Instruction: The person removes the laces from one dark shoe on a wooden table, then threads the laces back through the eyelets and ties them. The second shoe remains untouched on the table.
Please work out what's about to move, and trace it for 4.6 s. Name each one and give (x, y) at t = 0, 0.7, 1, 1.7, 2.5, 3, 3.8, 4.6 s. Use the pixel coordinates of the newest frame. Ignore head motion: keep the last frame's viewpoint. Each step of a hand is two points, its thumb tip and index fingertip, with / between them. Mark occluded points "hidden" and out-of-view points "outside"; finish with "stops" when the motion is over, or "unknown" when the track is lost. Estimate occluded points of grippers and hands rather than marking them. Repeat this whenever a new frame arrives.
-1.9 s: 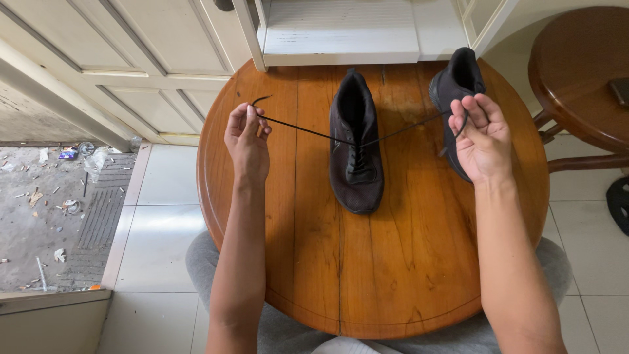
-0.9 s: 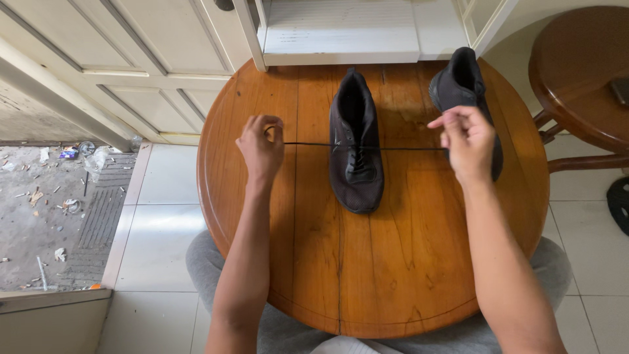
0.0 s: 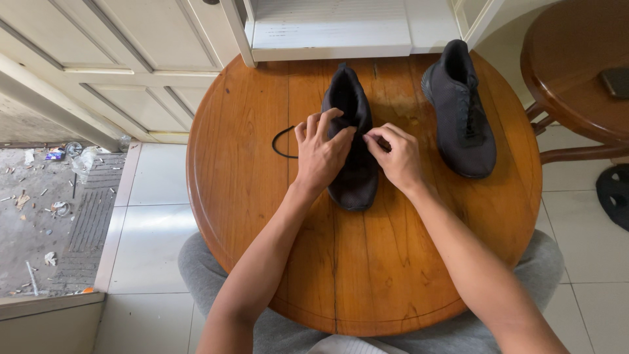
left hand: (349, 137)/(352, 130) (349, 140)/(354, 130) (349, 138)/(354, 130) (349, 138)/(353, 133) (330, 134)/(335, 129) (267, 112)/(269, 111) (328, 134)/(330, 128) (314, 121)/(314, 119)
right hand: (366, 137)/(368, 135) (363, 138)/(365, 133) (367, 140)/(366, 134) (363, 138)/(368, 119) (356, 176)/(367, 115) (357, 176)/(368, 116) (352, 180)/(363, 121) (350, 182)/(363, 119)

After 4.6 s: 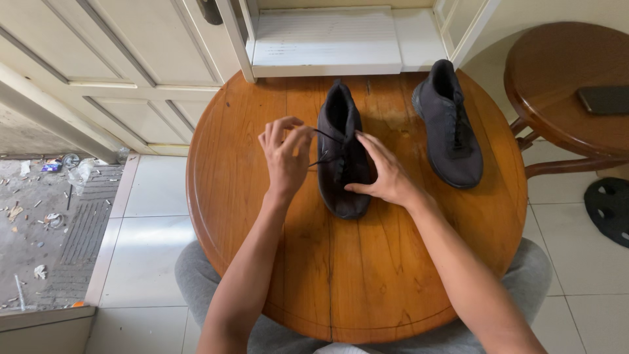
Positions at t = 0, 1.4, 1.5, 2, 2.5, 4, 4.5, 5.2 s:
black shoelace: (340, 157) (370, 145) (368, 144) (366, 152) (346, 158) (342, 164) (343, 160) (345, 159)
left hand: (311, 133)/(311, 132) (354, 178)/(345, 129) (355, 178)/(346, 130) (353, 179)/(343, 128) (293, 141)/(281, 123) (307, 135)/(310, 136) (333, 153)/(333, 150) (337, 152)/(335, 149)
right hand: (345, 191)/(357, 132) (460, 118)/(456, 121) (449, 119)/(444, 125) (380, 156)/(387, 156) (377, 150)/(385, 152) (344, 155)/(350, 124) (354, 152)/(351, 144) (350, 151)/(348, 144)

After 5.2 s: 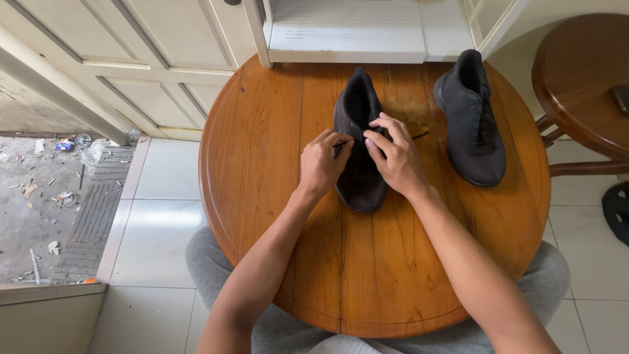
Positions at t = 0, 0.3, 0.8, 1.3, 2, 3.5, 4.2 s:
left hand: (351, 143)/(349, 140) (354, 143)/(352, 140) (354, 144)/(349, 143) (354, 145)/(350, 144) (364, 140)/(346, 152) (361, 141)/(360, 132) (331, 119)/(330, 116)
right hand: (365, 142)/(364, 134) (365, 144)/(361, 135) (363, 145)/(364, 137) (367, 146)/(365, 139) (362, 146)/(365, 134) (352, 167)/(378, 115) (352, 170)/(372, 122)

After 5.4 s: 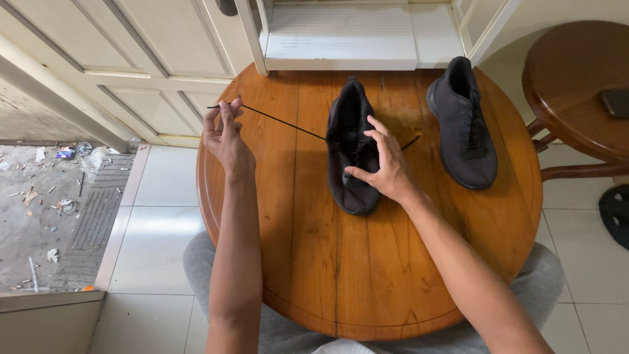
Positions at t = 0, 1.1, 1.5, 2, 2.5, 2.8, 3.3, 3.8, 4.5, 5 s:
black shoelace: (349, 150) (354, 156) (354, 156) (351, 158) (359, 148) (363, 155) (354, 149) (353, 148) (357, 152) (357, 153)
left hand: (223, 104)/(227, 107) (341, 138)/(339, 124) (339, 136)/(340, 133) (345, 138)/(343, 137) (361, 156)/(362, 151) (352, 161)/(359, 154) (282, 119)/(285, 111) (243, 114)/(248, 110) (302, 126)/(304, 124) (341, 145)/(338, 143)
right hand: (347, 171)/(366, 133) (366, 145)/(372, 141) (370, 137)/(373, 131) (376, 134)/(380, 135) (365, 151)/(367, 140) (362, 163)/(366, 145) (424, 124)/(427, 115) (483, 110)/(467, 101) (420, 127)/(418, 125) (379, 143)/(381, 139)

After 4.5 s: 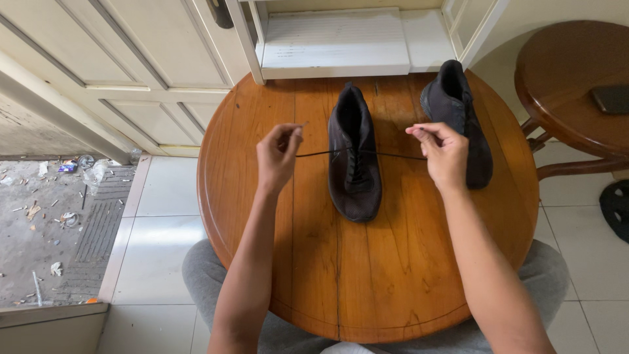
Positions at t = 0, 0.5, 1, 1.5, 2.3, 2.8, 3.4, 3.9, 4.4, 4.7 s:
left hand: (300, 130)/(301, 129) (338, 148)/(335, 147) (338, 147)/(336, 147) (345, 146)/(340, 145) (343, 147)/(342, 134) (339, 151)/(340, 133) (343, 152)/(346, 137) (346, 153)/(359, 142) (347, 154)/(359, 146) (348, 153)/(356, 138)
right hand: (415, 129)/(414, 127) (375, 145)/(377, 141) (372, 147)/(374, 146) (366, 142)/(370, 141) (365, 148)/(370, 145) (371, 147)/(375, 135) (372, 146)/(368, 129) (368, 149)/(372, 140) (371, 149)/(371, 143) (368, 146)/(373, 135)

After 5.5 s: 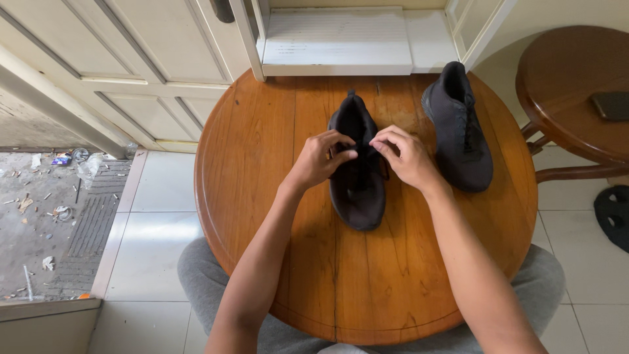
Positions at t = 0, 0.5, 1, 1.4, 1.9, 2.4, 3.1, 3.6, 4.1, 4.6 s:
black shoelace: (361, 162) (354, 162) (355, 153) (355, 155) (355, 153) (355, 154) (355, 155) (359, 156) (361, 157) (370, 109)
left hand: (355, 156)/(352, 143) (355, 139)/(356, 134) (360, 117)/(357, 109) (359, 117)/(354, 110) (360, 117)/(355, 109) (360, 117)/(352, 108) (362, 116)/(353, 108) (368, 199)/(351, 122) (365, 192)/(354, 129) (361, 197)/(357, 137)
right hand: (373, 145)/(374, 142) (363, 124)/(363, 127) (370, 117)/(367, 114) (365, 114)/(365, 108) (370, 106)/(369, 99) (363, 127)/(361, 111) (363, 128)/(361, 112) (361, 129)/(365, 105) (362, 129)/(368, 105) (369, 44)/(381, 18)

